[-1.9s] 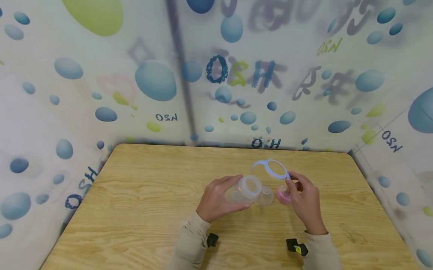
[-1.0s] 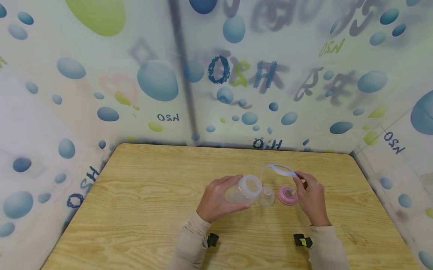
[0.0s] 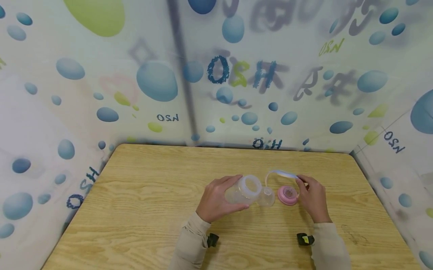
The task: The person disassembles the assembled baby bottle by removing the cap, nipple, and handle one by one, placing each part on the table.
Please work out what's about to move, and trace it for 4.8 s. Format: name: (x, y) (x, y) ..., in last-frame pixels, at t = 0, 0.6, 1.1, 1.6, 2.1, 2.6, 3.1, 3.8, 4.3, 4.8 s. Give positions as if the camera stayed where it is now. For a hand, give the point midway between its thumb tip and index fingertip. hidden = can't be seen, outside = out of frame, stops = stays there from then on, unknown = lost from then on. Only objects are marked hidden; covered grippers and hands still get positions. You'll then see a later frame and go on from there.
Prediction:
right hand: (294, 177) (296, 179) (297, 181) (297, 183) (291, 173) (257, 184) (251, 185) (247, 188) (245, 189) unknown

